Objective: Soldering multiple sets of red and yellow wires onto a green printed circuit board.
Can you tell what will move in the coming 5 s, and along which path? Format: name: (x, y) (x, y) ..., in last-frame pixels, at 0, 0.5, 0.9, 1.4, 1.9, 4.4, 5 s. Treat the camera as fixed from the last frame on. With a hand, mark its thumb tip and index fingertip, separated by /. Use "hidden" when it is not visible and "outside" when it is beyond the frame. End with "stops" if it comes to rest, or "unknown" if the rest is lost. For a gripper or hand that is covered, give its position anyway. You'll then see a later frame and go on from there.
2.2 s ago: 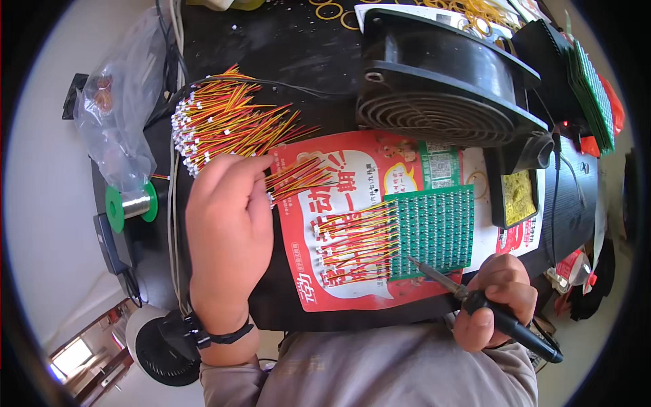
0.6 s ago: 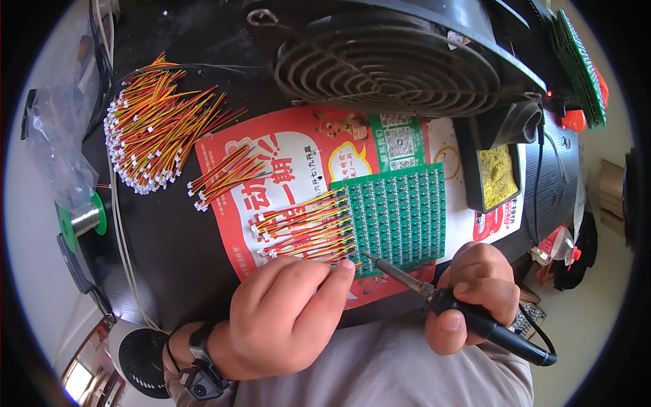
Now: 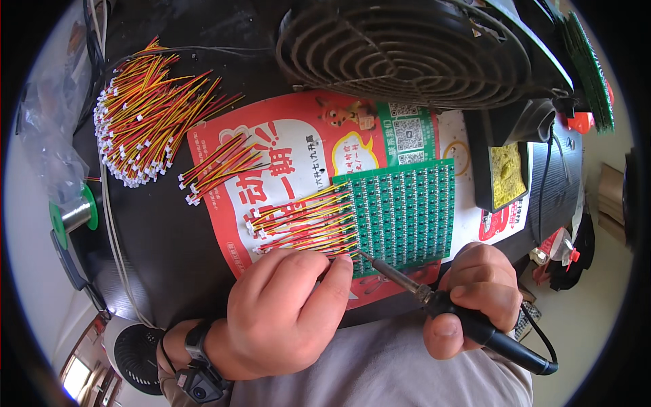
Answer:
right hand: (417, 316)/(458, 290) (413, 319)/(457, 292) (418, 324)/(462, 293) (416, 319)/(458, 292) (418, 326)/(460, 295) (418, 321)/(457, 293) (425, 340)/(467, 298)

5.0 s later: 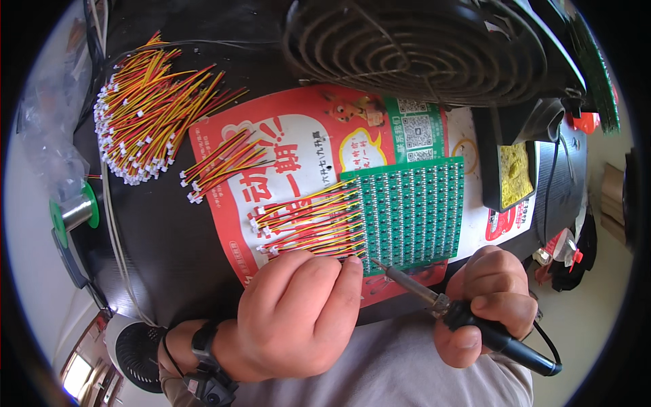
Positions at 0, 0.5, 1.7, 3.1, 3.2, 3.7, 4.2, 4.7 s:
black soldering iron: (460, 313) (472, 305) (467, 311) (454, 306) (453, 306) (452, 305) (452, 305) (457, 308)
red and yellow wire pair: (340, 258) (325, 273) hidden hidden hidden hidden hidden hidden
red and yellow wire pair: hidden hidden (306, 266) (341, 257) stops
left hand: (335, 274)/(345, 261) (258, 234)/(267, 218) (302, 278)/(292, 261) (332, 272)/(346, 258) stops
right hand: (433, 342)/(476, 300) (462, 325)/(492, 295) (445, 326)/(482, 296) (427, 319)/(469, 293) (426, 319)/(468, 293) (422, 320)/(468, 292) (423, 321)/(467, 291) (429, 328)/(474, 295)

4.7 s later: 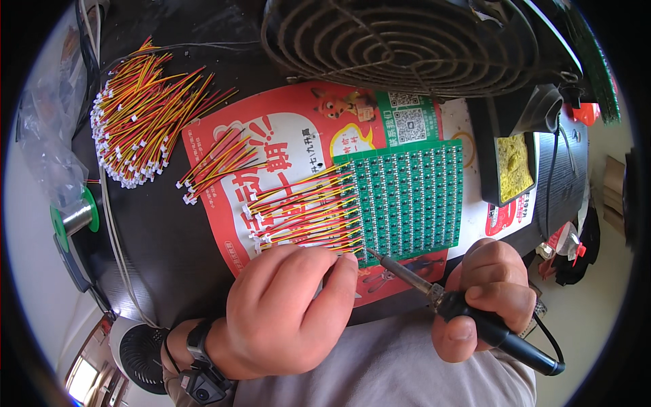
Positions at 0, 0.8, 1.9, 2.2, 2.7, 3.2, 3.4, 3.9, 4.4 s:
red and yellow wire pair: hidden hidden hidden hidden hidden hidden (189, 168) (341, 298) (349, 266)
left hand: (327, 273)/(342, 258) (327, 273)/(340, 261) (326, 271)/(338, 259) (326, 270)/(338, 258) (302, 264)/(312, 252) (176, 190)/(180, 166) (163, 194)/(167, 168) (302, 284)/(312, 277) (323, 282)/(345, 282)
right hand: (426, 326)/(472, 292) (422, 323)/(466, 292) (421, 322)/(463, 294) (425, 333)/(466, 297) (446, 323)/(479, 292) (446, 320)/(477, 292) (444, 321)/(478, 292) (435, 317)/(472, 293) (436, 316)/(473, 292)

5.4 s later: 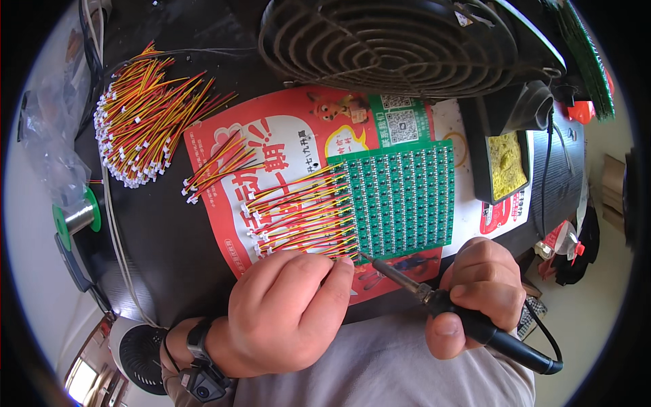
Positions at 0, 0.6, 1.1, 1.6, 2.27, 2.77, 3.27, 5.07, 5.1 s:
black soldering iron: (440, 303) (441, 304) (446, 307) (441, 307) (445, 307) (442, 307) (440, 306) (452, 311) (454, 312)

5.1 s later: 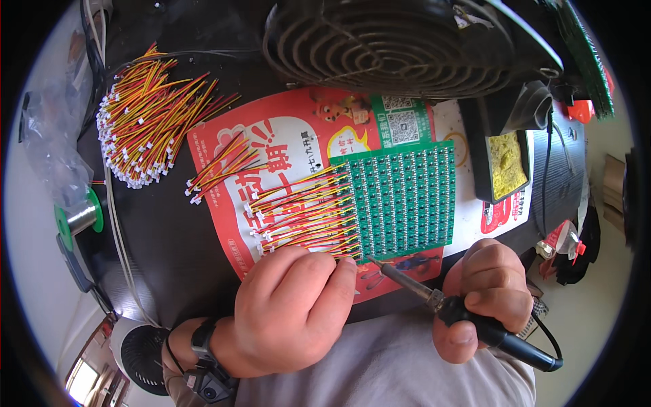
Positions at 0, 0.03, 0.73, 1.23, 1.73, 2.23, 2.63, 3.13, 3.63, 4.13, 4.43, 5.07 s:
black soldering iron: (454, 310) (455, 311) (593, 218) (546, 181) (560, 180) (558, 229) (576, 250) (574, 228) (570, 221) (597, 208) hidden (602, 302)
red and yellow wire pair: (338, 258) (338, 258) hidden hidden (318, 285) (318, 285) (318, 285) (318, 285) (318, 285) hidden hidden hidden
left hand: (329, 275)/(342, 265) (329, 274)/(343, 264) (336, 278)/(351, 273) (336, 264)/(342, 265) (166, 169)/(161, 153) (186, 188)/(189, 173) (188, 186)/(190, 173) (197, 356)/(202, 357) (275, 281)/(277, 280) (285, 276)/(286, 275) (281, 269)/(283, 268) (257, 261)/(258, 259)
right hand: (432, 334)/(470, 297) (434, 335)/(472, 298) (561, 218)/(605, 224) (525, 183)/(563, 166) (545, 195)/(576, 173) (520, 267)/(571, 245) (538, 312)/(586, 259) (544, 263)/(582, 232) (555, 272)/(580, 215) (578, 288)/(601, 232) unknown

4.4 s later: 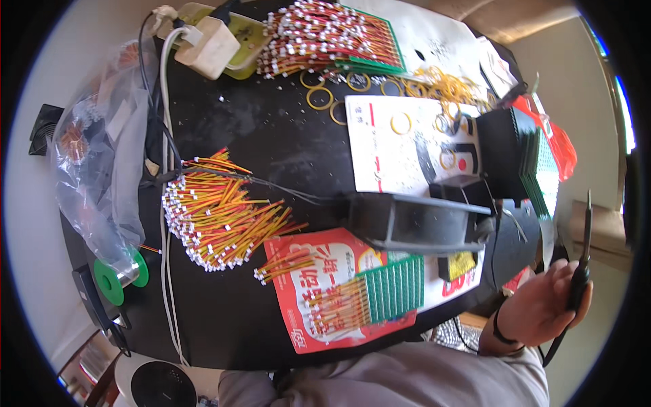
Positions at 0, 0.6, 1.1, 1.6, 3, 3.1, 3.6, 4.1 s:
black soldering iron: (581, 275) (535, 330) (527, 311) (513, 321) (470, 327) (468, 328) (470, 325) (477, 326)
green circuit board panel: (394, 289) (394, 289) (394, 289) (394, 289) (394, 289) (394, 289) (393, 285) (387, 300)
red and yellow wire pair: hidden hidden hidden hidden (280, 261) (298, 273) (374, 303) (347, 327)
left hand: (273, 314)/(275, 314) (258, 307)/(258, 306) (265, 378)/(270, 379) (262, 265)/(267, 249) (253, 278)/(261, 259) (277, 293)/(286, 278) (355, 299)/(356, 290) (326, 313)/(335, 303)
right hand: (564, 333)/(585, 290) (521, 346)/(543, 332) (523, 345)/(541, 301) (517, 354)/(532, 315) (468, 356)/(483, 321) (466, 357)/(481, 324) (470, 358)/(480, 323) (482, 358)/(486, 311)

